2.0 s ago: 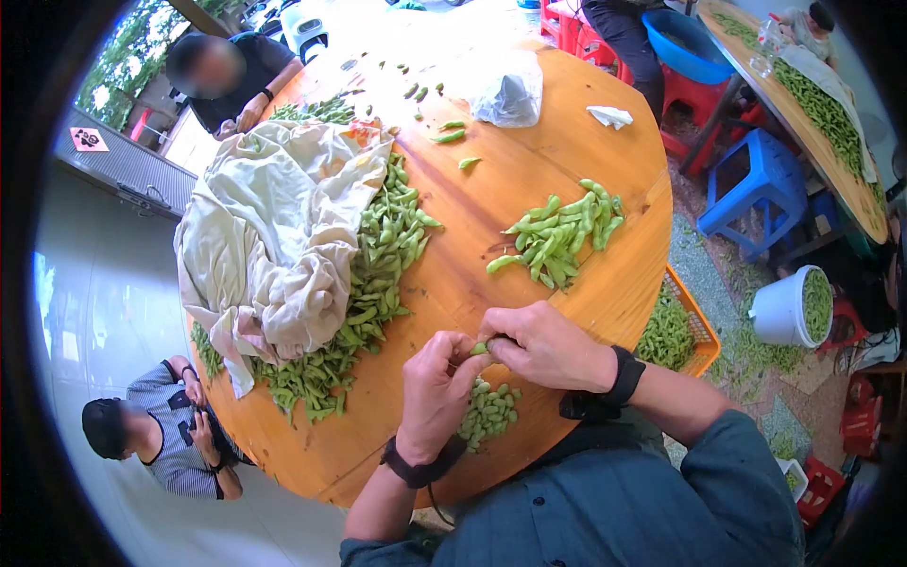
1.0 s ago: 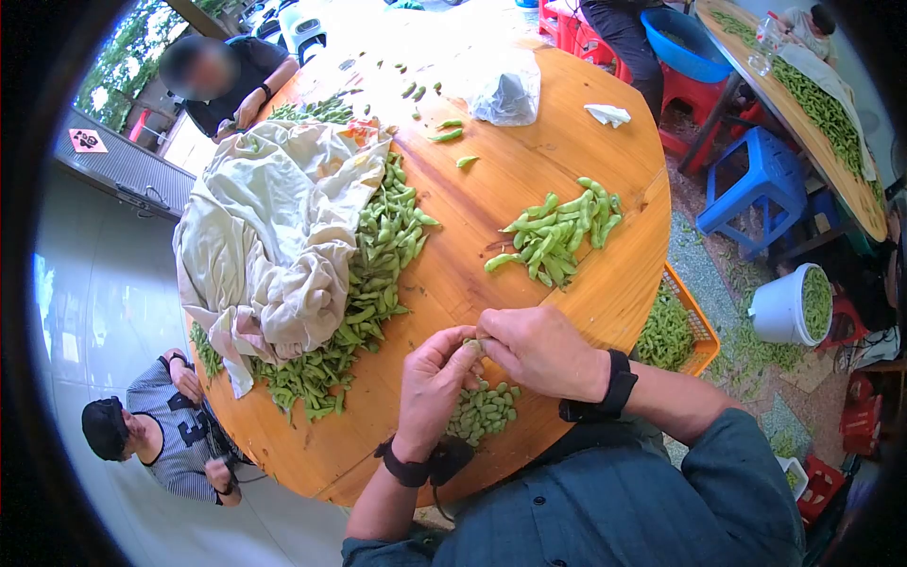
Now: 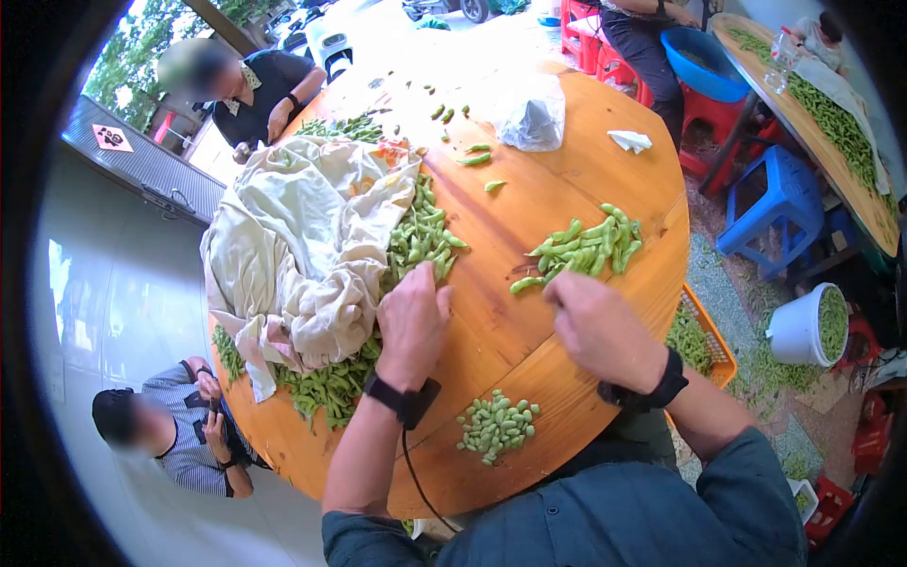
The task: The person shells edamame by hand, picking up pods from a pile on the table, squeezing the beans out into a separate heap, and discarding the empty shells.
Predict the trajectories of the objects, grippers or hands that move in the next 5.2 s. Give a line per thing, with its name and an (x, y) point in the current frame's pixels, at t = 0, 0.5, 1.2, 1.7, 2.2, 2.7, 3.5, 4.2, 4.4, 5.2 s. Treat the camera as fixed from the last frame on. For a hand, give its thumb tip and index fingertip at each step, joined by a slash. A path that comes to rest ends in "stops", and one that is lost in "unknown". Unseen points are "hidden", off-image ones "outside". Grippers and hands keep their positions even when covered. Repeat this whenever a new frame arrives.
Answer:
green edamame pod: hidden (470, 322) (500, 353) (501, 360) (496, 368) (489, 382) stops
left hand: (446, 288)/(436, 274) (477, 334)/(469, 331) (497, 366)/(491, 360) (496, 374)/(491, 369) (500, 385)/(485, 376) (486, 394)/(485, 389) (487, 387)/(489, 388) (483, 383)/(486, 379) (485, 387)/(487, 380) (473, 377)/(479, 372)
right hand: (560, 308)/(562, 303) (520, 348)/(512, 337) (514, 359)/(511, 357) (513, 359)/(507, 354) (504, 373)/(504, 372) (495, 379)/(497, 380) (491, 374)/(500, 385) (494, 379)/(508, 386) (494, 380)/(506, 382) (503, 374)/(510, 375)

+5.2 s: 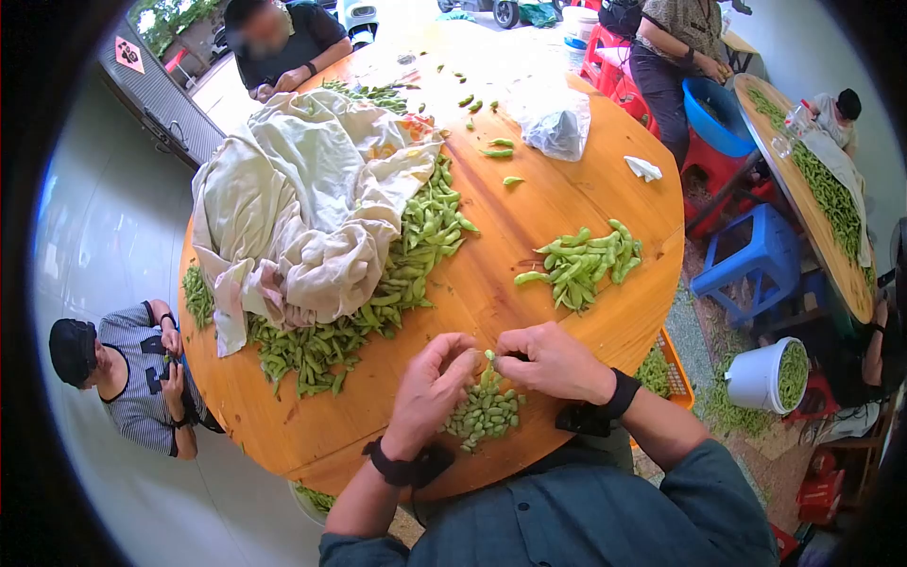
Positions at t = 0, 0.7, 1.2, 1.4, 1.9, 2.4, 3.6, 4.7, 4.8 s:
green edamame pod: (489, 364) (508, 350) (566, 293) (572, 286) hidden hidden hidden hidden hidden
green edamame pod: (466, 224) (466, 224) (466, 224) (466, 224) (462, 217) (466, 238) (493, 338) stops
empty green edamame shell: (529, 276) (529, 276) (529, 276) (536, 276) (547, 281) stops
left hand: (472, 358)/(477, 353) (485, 381)/(480, 372) (508, 328)/(504, 304) (526, 296)/(523, 266) (478, 245)/(467, 223) (480, 278)/(465, 267) (491, 346)/(488, 350) (491, 353)/(484, 341) (488, 357)/(483, 348)
right hand: (501, 358)/(506, 361) (520, 339)/(530, 346) (575, 288)/(587, 276) (584, 289)/(589, 276) (549, 321)/(543, 312) (545, 322)/(538, 316) (510, 341)/(503, 344) stops

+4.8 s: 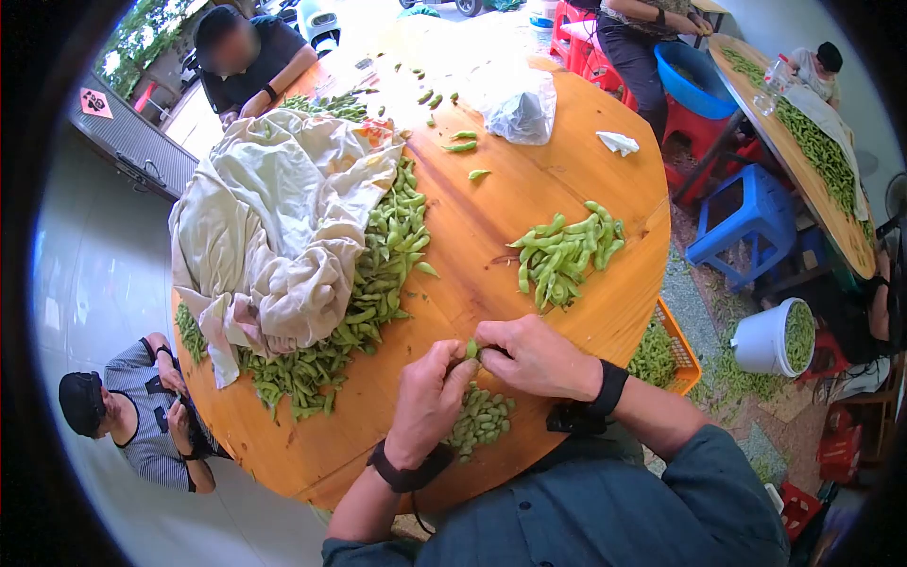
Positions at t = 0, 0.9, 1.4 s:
green edamame pod: (472, 349) (465, 367) (464, 372)
left hand: (469, 364)/(463, 355) (456, 361)/(472, 366) (457, 351)/(461, 370)
right hand: (485, 351)/(489, 350) (476, 363)/(482, 349) (473, 370)/(486, 359)

